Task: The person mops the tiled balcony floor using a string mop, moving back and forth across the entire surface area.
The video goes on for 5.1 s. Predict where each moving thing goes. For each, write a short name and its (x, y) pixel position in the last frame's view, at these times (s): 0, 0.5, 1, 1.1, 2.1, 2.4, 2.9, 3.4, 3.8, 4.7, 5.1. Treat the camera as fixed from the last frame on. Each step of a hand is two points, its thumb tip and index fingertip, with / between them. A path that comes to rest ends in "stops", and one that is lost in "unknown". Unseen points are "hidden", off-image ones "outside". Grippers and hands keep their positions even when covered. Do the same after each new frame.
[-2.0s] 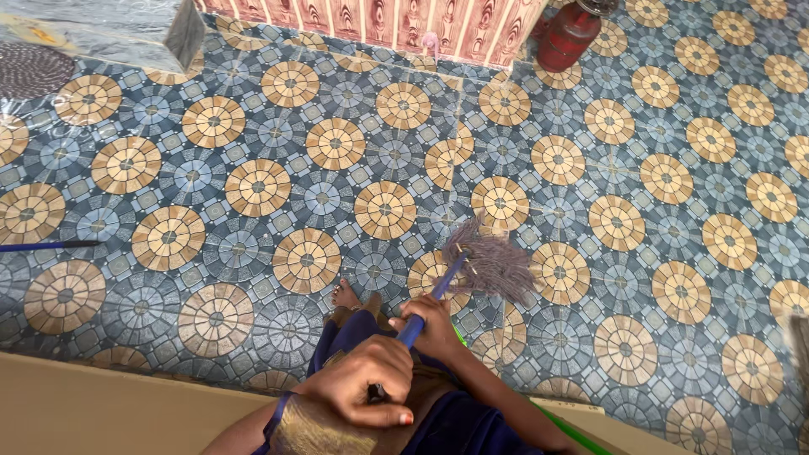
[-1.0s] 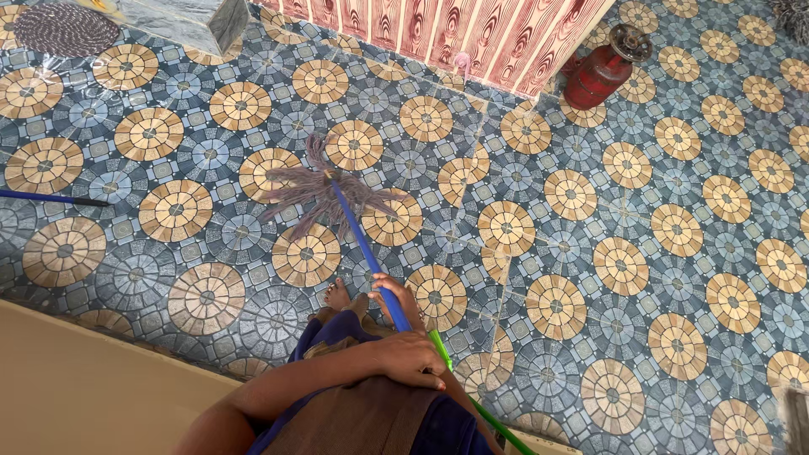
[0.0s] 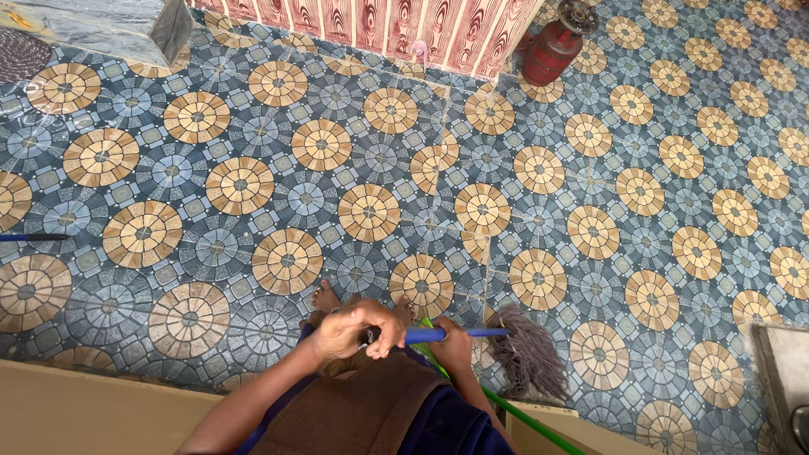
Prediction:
string mop with blue handle: (475, 332) (348, 278) (329, 281) (330, 271) (496, 261) (488, 265) (400, 274) (364, 278) (390, 239) (509, 307) (433, 269)
left hand: (356, 305)/(380, 354) (438, 454)/(399, 424) (485, 367)/(458, 357) (492, 350)/(470, 343) (493, 336)/(475, 363) (454, 307)/(463, 350) (480, 442)/(467, 425) (506, 413)/(477, 392) (488, 385)/(463, 371) (424, 271)/(447, 306) (432, 410)/(423, 395)
right hand: (423, 329)/(435, 327) (347, 326)/(347, 297) (340, 307)/(339, 293) (342, 299)/(341, 291) (467, 293)/(470, 278) (455, 300)/(458, 285) (388, 332)/(389, 315) (364, 316)/(364, 303) (386, 273)/(387, 263) (467, 317)/(467, 307) (404, 307)/(409, 300)

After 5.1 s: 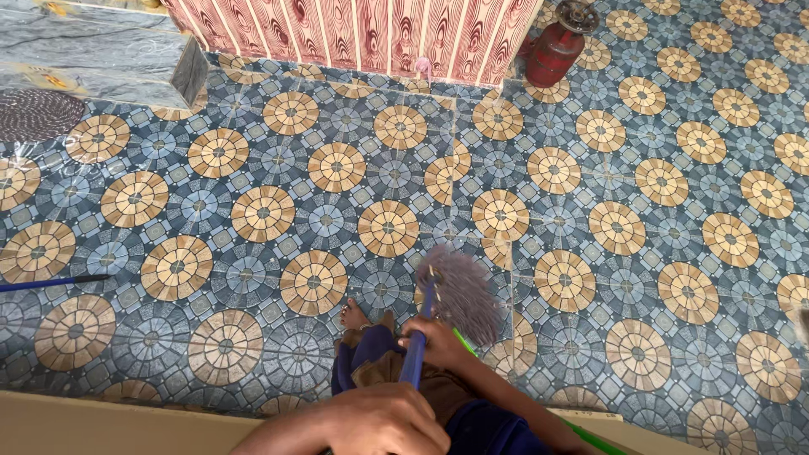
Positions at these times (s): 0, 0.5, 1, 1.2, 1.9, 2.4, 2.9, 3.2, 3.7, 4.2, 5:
string mop with blue handle: (427, 310) (408, 239) (480, 263) (504, 289) (463, 253) (361, 239) (292, 278) (300, 232) (444, 176) (548, 241) (468, 182)
left hand: outside (451, 377)/(441, 373) (448, 375)/(442, 370) (455, 355)/(452, 355) (428, 295)/(421, 303) (407, 326)/(403, 324) (424, 357)/(411, 352) (403, 315)/(384, 319) (453, 249)/(436, 251) (495, 255)/(481, 258) (467, 227)/(439, 232)
right hand: (403, 345)/(408, 336) (395, 282)/(396, 264) (445, 302)/(451, 284) (463, 319)/(474, 296) (423, 294)/(427, 279) (359, 300)/(361, 277) (339, 335)/(338, 326) (330, 293)/(327, 285) (420, 225)/(416, 216) (491, 256)/(495, 242) (427, 225)/(434, 217)

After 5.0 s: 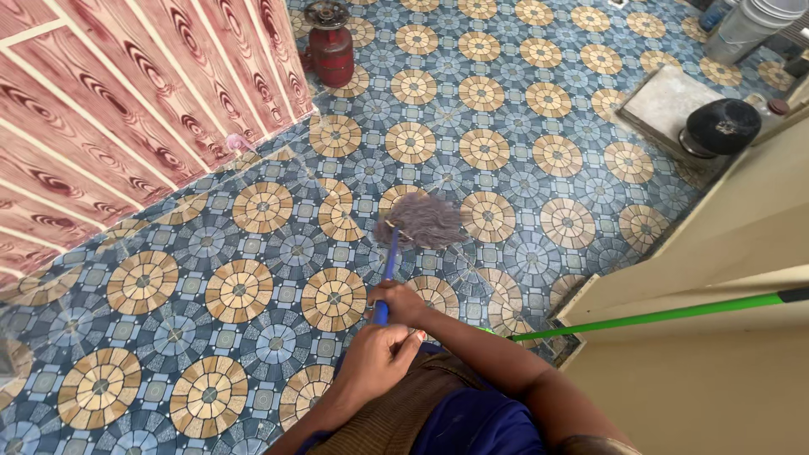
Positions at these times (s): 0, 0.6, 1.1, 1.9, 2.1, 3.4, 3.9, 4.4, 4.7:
string mop with blue handle: (389, 267) (304, 289) (395, 225) (573, 212) (598, 211) (432, 136) (490, 109) (555, 113) (569, 112)
left hand: (421, 335)/(397, 355) (412, 331)/(395, 342) (479, 277)/(464, 290) (553, 227)/(540, 242) (581, 207)/(560, 221) (508, 139)/(498, 153) (515, 138)/(509, 153) (525, 116)/(517, 131) (539, 91)/(527, 108)
right hand: (370, 319)/(372, 306) (335, 330)/(332, 325) (402, 270)/(398, 264) (528, 246)/(530, 235) (550, 230)/(550, 220) (428, 189)/(425, 183) (471, 168)/(466, 157) (510, 159)/(509, 151) (510, 159)/(512, 152)

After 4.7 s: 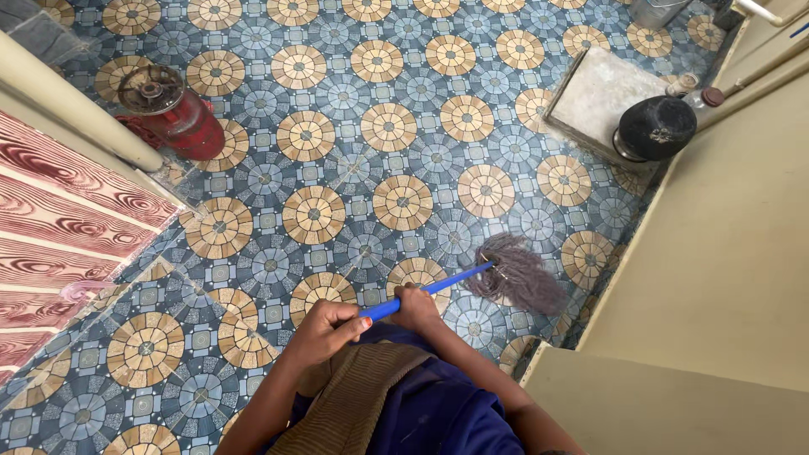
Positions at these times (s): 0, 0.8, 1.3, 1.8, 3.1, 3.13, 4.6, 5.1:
string mop with blue handle: (444, 284) (235, 330) (202, 344) (319, 266) (597, 366) (596, 360) (607, 145) (627, 115)
left hand: (367, 321)/(357, 338) (285, 415)/(265, 433) (302, 416)/(301, 418) (369, 375)/(363, 378) (556, 344)/(549, 353) (552, 326)/(545, 338) (657, 171)/(648, 181) (624, 108)/(626, 119)
right hand: (393, 314)/(398, 300) (261, 366)/(263, 357) (240, 375)/(241, 365) (328, 306)/(322, 295) (539, 360)/(545, 351) (535, 354)/(541, 345) (569, 188)/(573, 182) (578, 160)/(582, 151)

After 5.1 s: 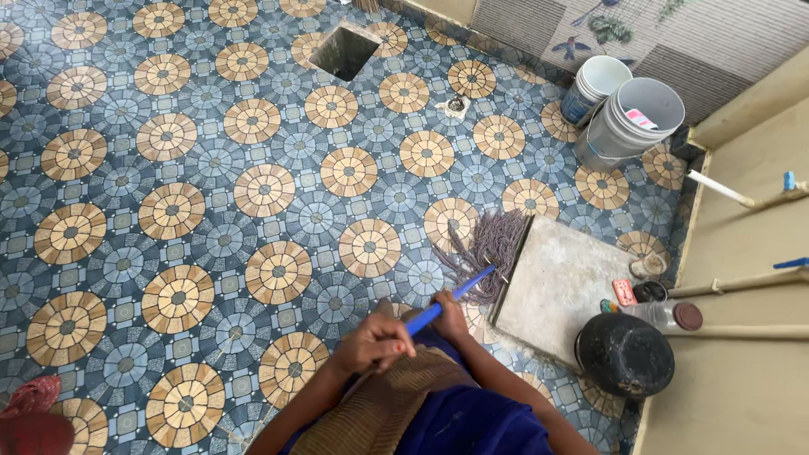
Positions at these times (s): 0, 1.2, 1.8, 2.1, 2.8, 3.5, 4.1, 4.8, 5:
string mop with blue handle: (464, 288) (474, 221) (547, 211) (564, 171) (526, 56) (503, 47) (564, 63) (484, 79) (453, 111)
left hand: (400, 343)/(407, 354) (450, 277)/(444, 285) (504, 176)/(502, 189) (505, 98)/(515, 113) (548, 73)/(544, 83) (637, 41)/(630, 51) (593, 77)/(585, 87) (642, 57)/(633, 57) (603, 75)/(596, 79)
right hand: (428, 312)/(432, 302) (442, 253)/(443, 244) (496, 234)/(502, 226) (509, 197)/(505, 198) (494, 109)/(491, 104) (484, 113)/(483, 104) (529, 119)/(526, 117) (474, 153)/(460, 146) (458, 172)/(443, 164)

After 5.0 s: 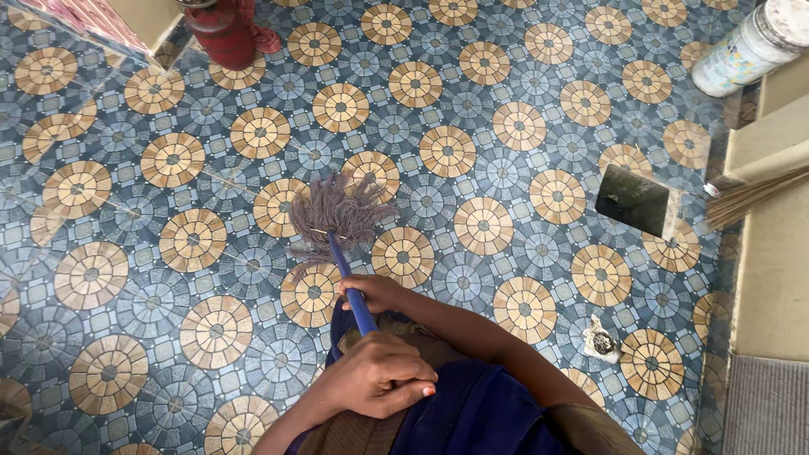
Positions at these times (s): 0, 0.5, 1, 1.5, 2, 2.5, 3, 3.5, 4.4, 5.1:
string mop with blue handle: (343, 264) (388, 230) (479, 251) (464, 238) (333, 210) (341, 165) (410, 175) (401, 170) (214, 100) (247, 87)
left hand: (429, 391)/(427, 385) (424, 338)/(418, 340) (442, 298)/(430, 305) (435, 301)/(433, 304) (417, 288)/(416, 287) (377, 238)/(374, 240) (381, 222)/(381, 227) (345, 168)/(342, 177) (274, 114)/(279, 127) (263, 133)/(273, 140)
right hand: (345, 313)/(343, 293) (379, 269)/(381, 257) (447, 274)/(451, 265) (429, 264)/(430, 258) (338, 260)/(339, 241) (344, 209)/(346, 198) (388, 210)/(398, 203) (373, 193)/(378, 185) (250, 153)/(242, 147) (277, 144)/(268, 140)

